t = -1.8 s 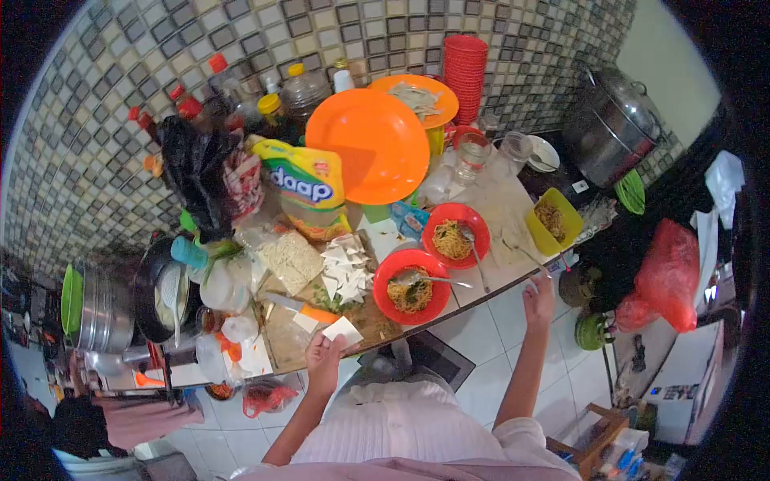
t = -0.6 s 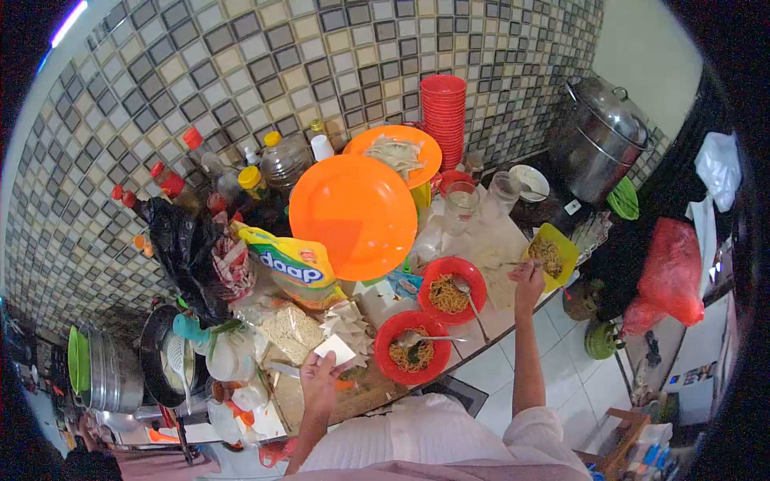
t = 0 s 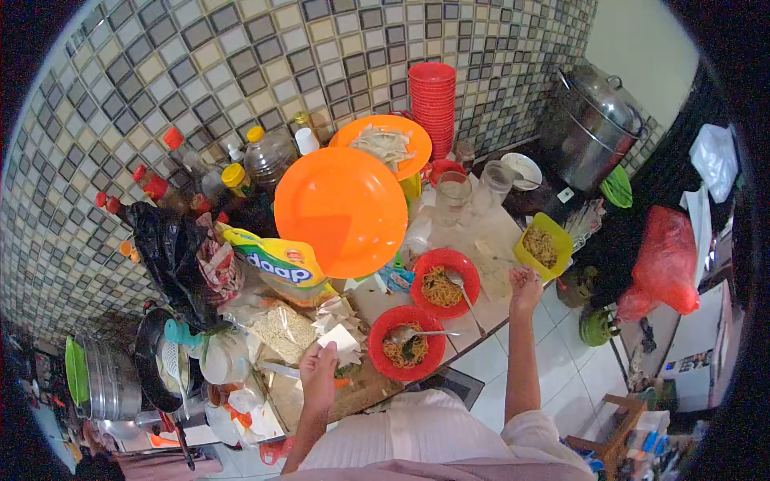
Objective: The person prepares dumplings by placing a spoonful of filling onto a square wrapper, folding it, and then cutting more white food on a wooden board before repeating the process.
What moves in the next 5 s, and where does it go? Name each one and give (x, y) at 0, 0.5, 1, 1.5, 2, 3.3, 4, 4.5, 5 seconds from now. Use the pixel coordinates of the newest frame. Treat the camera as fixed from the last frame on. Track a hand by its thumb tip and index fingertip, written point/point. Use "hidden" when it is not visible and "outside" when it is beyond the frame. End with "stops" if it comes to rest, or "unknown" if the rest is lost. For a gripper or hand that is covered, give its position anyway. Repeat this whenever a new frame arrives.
metal spoon: (503, 266) (530, 264) (431, 347) (387, 406) (370, 407) (511, 292) stops
small square dumpling wrapper: (338, 342) (390, 335) (371, 354) (358, 364) (348, 362) (334, 340) (325, 342) (308, 353) (316, 346)
left hand: (329, 345)/(334, 337) (381, 346)/(386, 329) (365, 372)/(366, 341) (353, 382)/(355, 352) (344, 378)/(346, 351) (314, 344)/(329, 333) (302, 351)/(308, 331) (316, 370)/(301, 343) (313, 359)/(308, 341)
right hand: (533, 268)/(526, 267) (555, 278)/(547, 273) (489, 328)/(471, 327) (431, 448)/(420, 421) (419, 448)/(416, 420) (540, 296)/(560, 295) (349, 350)/(340, 346) (325, 354)/(322, 344) (324, 350)/(325, 333)

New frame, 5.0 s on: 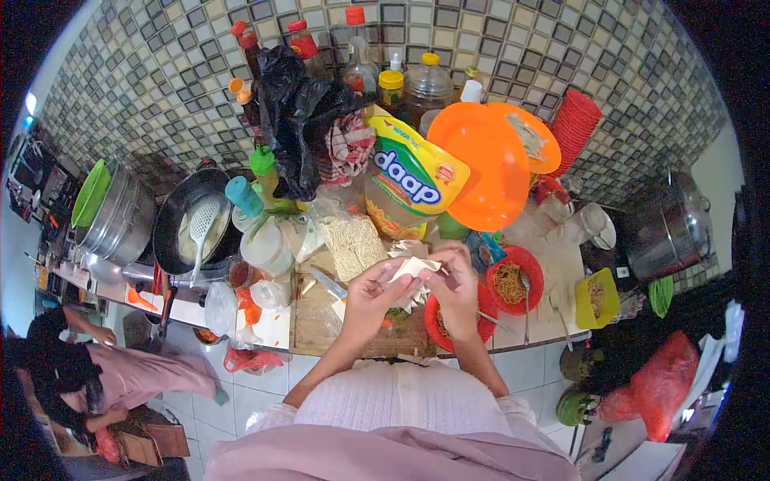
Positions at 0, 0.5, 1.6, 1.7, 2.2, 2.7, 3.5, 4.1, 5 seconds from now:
metal spoon: (562, 317) (562, 317) (562, 317) (562, 317) (562, 317) (562, 317) (564, 310) (573, 288) (567, 292)
small square dumpling wrapper: (415, 268) (421, 269) (402, 253) (401, 258) hidden hidden hidden hidden hidden
small square dumpling wrapper: (339, 309) (339, 309) (339, 309) (339, 309) (336, 309) (332, 309) (374, 282) (380, 284) (391, 281)
orange-handled knife: (334, 289) (334, 289) (334, 289) (334, 289) (344, 292) (355, 285) stops
left hand: (405, 280)/(407, 260) (412, 279)/(418, 266) (368, 259)/(366, 238) (339, 262)/(336, 260) (338, 319)/(325, 304) (327, 307)/(319, 304) (371, 283)/(371, 280) (377, 286)/(381, 281) (387, 284)/(394, 277)
right hand: (421, 275)/(431, 260) (424, 275)/(434, 269) (408, 258)/(412, 252) (408, 258)/(413, 249) (361, 317)/(366, 300) (422, 301)/(423, 292) (579, 327)/(578, 322) (585, 296)/(578, 293) (591, 311)/(581, 303)

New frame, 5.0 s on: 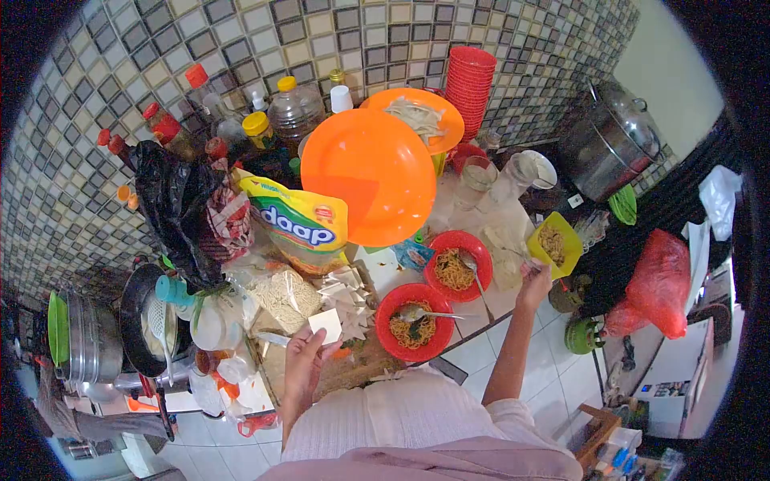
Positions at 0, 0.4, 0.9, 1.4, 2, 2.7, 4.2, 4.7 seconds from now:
metal spoon: (519, 255) (541, 263) (522, 252) (516, 252) (516, 252) (521, 246) (400, 315) (459, 254)
small square dumpling wrapper: (325, 326) (348, 321) (363, 325) (362, 326) (364, 327) (366, 305) (346, 301) (344, 298)
left hand: (322, 331)/(328, 320) (344, 331)/(349, 315) (360, 336)/(366, 319) (359, 336)/(366, 320) (361, 338)/(368, 320) (359, 313)/(369, 298) (346, 315)/(351, 290) (342, 310)/(348, 289)
right hand: (551, 265)/(538, 260) (565, 272)/(554, 263) (546, 257)/(535, 259) (546, 259)/(534, 258) (545, 257)/(531, 256) (553, 259)/(542, 250) (442, 347)/(438, 331) (533, 261)/(513, 258)

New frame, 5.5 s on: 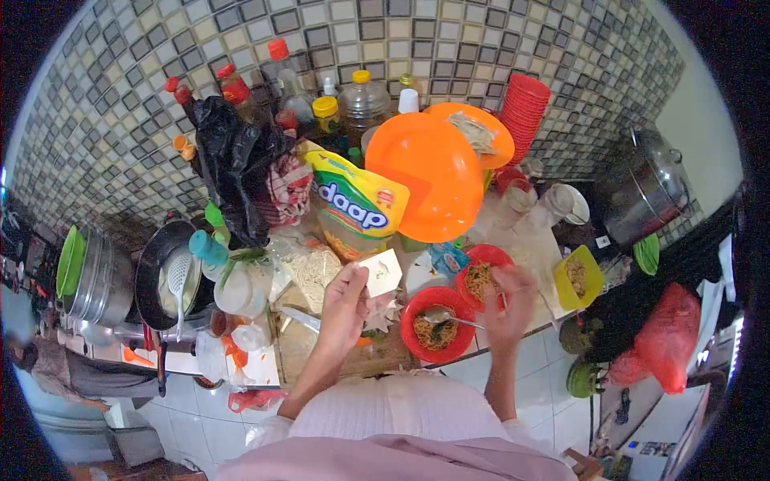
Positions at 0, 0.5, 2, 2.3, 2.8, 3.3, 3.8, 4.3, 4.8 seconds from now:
small square dumpling wrapper: (380, 273) (380, 285) (380, 285) (389, 286) (380, 282) hidden hidden hidden hidden
left hand: (362, 271)/(376, 262) (361, 287)/(362, 266) (378, 292)/(378, 274) (376, 296)/(377, 273) (316, 290)/(324, 298) (270, 309)/(278, 323) (254, 309)/(256, 309) (270, 280)/(267, 279) (264, 269)/(260, 256)
right hand: (489, 288)/(494, 272) (397, 307)/(394, 300) (394, 280)/(396, 271) (399, 283)/(402, 274) (389, 278)/(392, 275) (410, 278)/(417, 271) (437, 295)/(440, 297) (388, 329)/(389, 323) (345, 340)/(347, 335)

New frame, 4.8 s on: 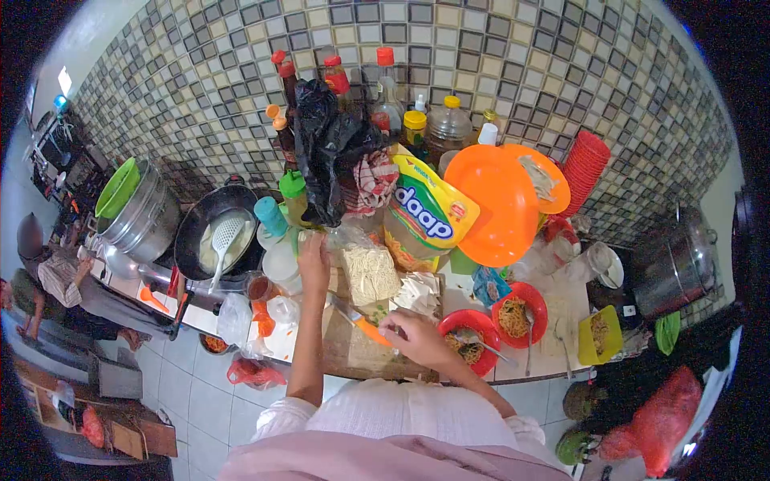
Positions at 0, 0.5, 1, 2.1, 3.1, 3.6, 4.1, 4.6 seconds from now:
clear plastic bag of wrapper sheets: (333, 244) (322, 252) (326, 256) (318, 270) (321, 254) (320, 262) (321, 255) (322, 249)
left hand: (321, 250)/(322, 236) (308, 231)/(308, 227) (330, 263)/(330, 259) (258, 265)/(250, 257) (227, 273)/(242, 282) (230, 276)/(244, 285) (232, 276)/(252, 289) (234, 272)/(244, 286)
right hand: (384, 331)/(387, 328) (336, 291)/(337, 261) (345, 258)/(328, 235) (334, 276)/(318, 258) (331, 252)/(333, 249) (339, 261)/(337, 257) (335, 253)/(334, 258) (332, 259)/(330, 263)

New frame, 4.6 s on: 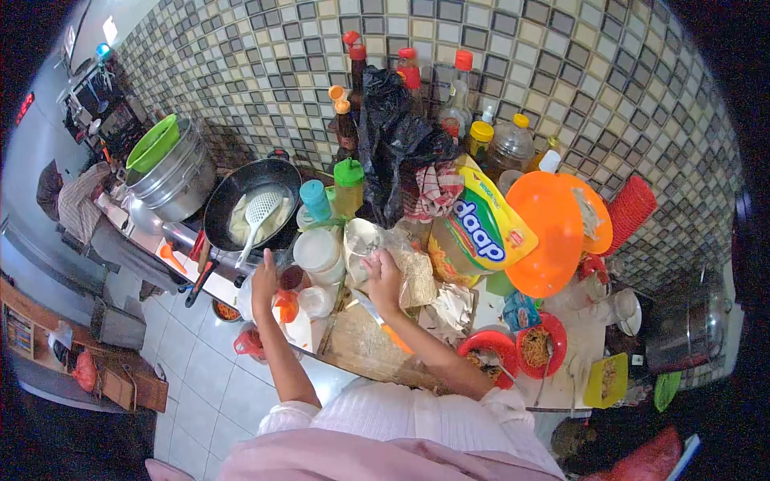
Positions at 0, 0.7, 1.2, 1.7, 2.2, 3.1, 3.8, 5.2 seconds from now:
left hand: (268, 251)/(274, 266) (358, 222)/(353, 210) (359, 223)/(356, 209) (365, 218)/(363, 198) (367, 215)/(370, 203) (365, 220)/(367, 205) (366, 219)/(364, 210) (283, 333)/(313, 326)
right hand: (373, 257)/(370, 260) (380, 265)/(379, 269) (379, 253)/(379, 256) (378, 255)/(383, 253) (369, 250)/(374, 249) (362, 252)/(372, 249) (361, 246)/(372, 247) (394, 343)/(403, 334)

